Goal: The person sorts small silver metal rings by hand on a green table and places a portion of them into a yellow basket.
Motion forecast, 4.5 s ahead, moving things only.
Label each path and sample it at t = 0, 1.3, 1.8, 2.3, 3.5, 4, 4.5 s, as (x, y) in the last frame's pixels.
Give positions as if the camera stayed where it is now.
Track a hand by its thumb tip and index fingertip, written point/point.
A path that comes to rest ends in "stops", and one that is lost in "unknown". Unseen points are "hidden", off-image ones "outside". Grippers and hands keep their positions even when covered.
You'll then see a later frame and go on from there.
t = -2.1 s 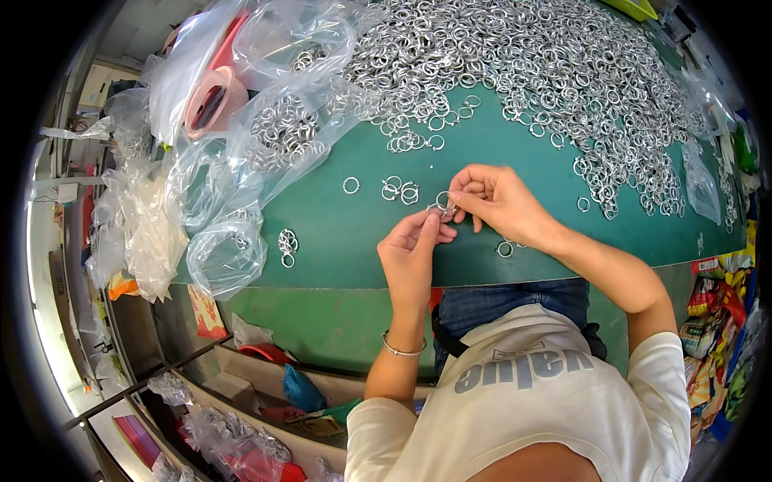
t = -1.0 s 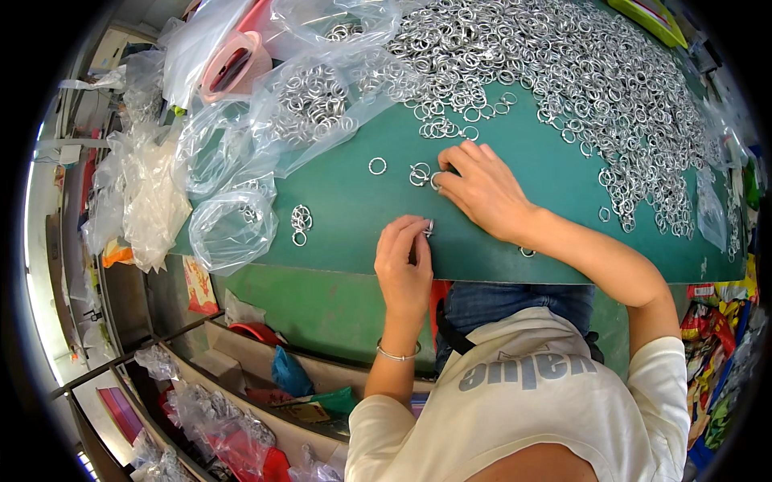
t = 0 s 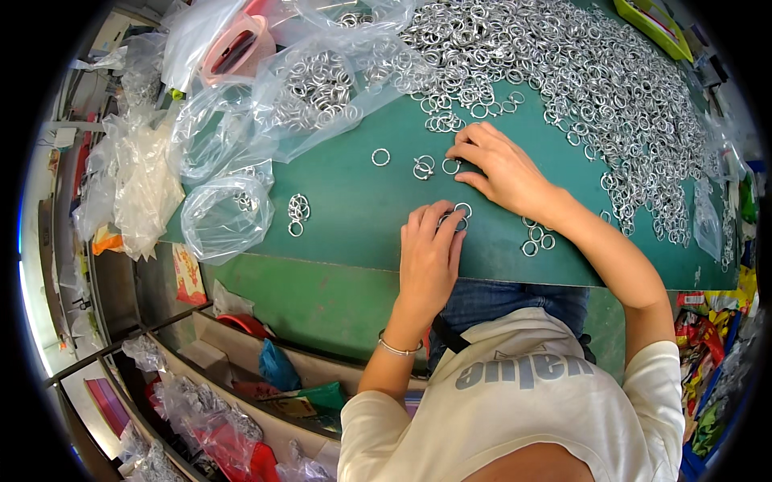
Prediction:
small bunch of silver rings: (456, 217) (466, 229) (464, 231) (458, 232) (474, 231) stops
left hand: (459, 237)/(461, 211) (465, 236)/(475, 218) (466, 237)/(476, 220) (464, 243)/(475, 223) (466, 231)/(482, 204) (460, 238)/(446, 204) (484, 243)/(492, 227)
right hand: (461, 173)/(457, 158) (489, 120)/(489, 114) (526, 86)/(522, 64) (515, 137)/(512, 118) (486, 124)/(469, 104) (488, 201)/(485, 194) (515, 177)/(501, 149)

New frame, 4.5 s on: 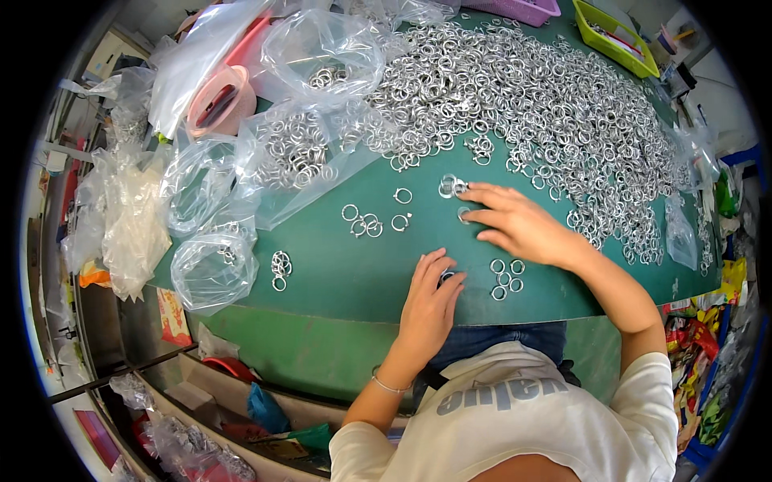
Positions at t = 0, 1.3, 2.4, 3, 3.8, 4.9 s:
small bunch of silver rings: (446, 277) (448, 290) (437, 274) (463, 296) (489, 319) (545, 333)
tangled clump of silver rings: (480, 147) (480, 147) (485, 156) (492, 138) hidden hidden
left hand: (458, 289)/(464, 274) (458, 281)/(459, 251) (457, 277)/(456, 262) (455, 274)/(460, 260) (493, 299)/(512, 294) (568, 311)/(573, 318)
right hand: (485, 224)/(470, 198) (466, 246)/(461, 238) (491, 143)/(487, 146) (505, 133)/(503, 126) (536, 317)/(540, 286) (583, 230)/(596, 198)

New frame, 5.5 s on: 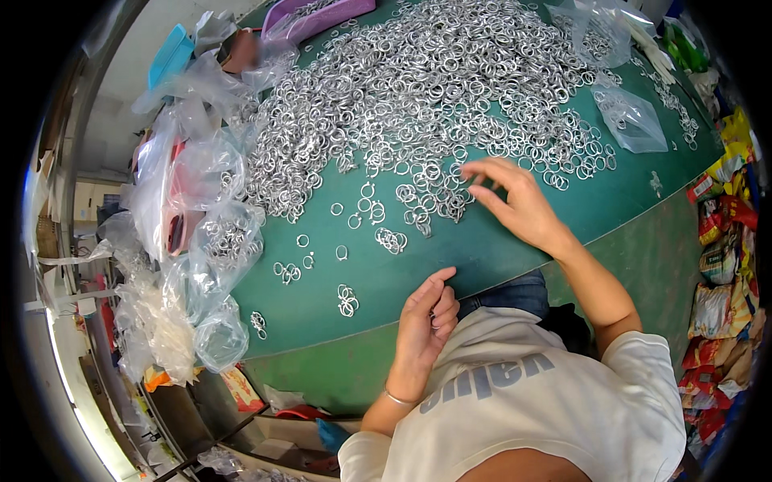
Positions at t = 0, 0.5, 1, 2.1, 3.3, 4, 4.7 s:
small bunch of silver rings: (433, 318) (454, 289) hidden (441, 284) (436, 284) stops
left hand: (442, 283)/(455, 272) (457, 269)/(461, 247) (437, 252)/(431, 234) (446, 248)/(460, 241) (434, 258)/(440, 238) (438, 258)/(449, 245) (428, 247)/(448, 244)
right hand: (468, 205)/(456, 178) (480, 167)/(475, 153) (498, 163)/(481, 145) (475, 191)/(477, 186) (429, 203)/(420, 191) (444, 201)/(439, 191) (423, 205)/(419, 193)

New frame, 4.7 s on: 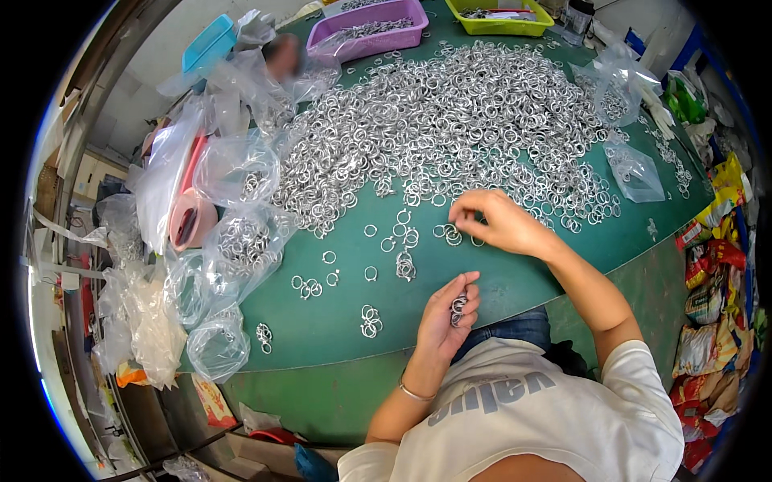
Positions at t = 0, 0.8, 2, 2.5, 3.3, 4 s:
small bunch of silver rings: (458, 308) (462, 307) (431, 272) (435, 280) (440, 280) hidden
interlinked silver rings: (451, 233) (479, 226) (463, 243) (463, 251) (465, 258) (466, 258)
left hand: (456, 275)/(473, 274) (466, 275)/(475, 270) (454, 253)/(453, 247) (453, 260)/(451, 253) (460, 263)/(456, 263) (458, 261)/(464, 265)
right hand: (457, 235)/(453, 224) (474, 206)/(468, 210) (469, 237)/(459, 230) (470, 246)/(460, 236) (469, 250)/(465, 245) (474, 247)/(467, 245)

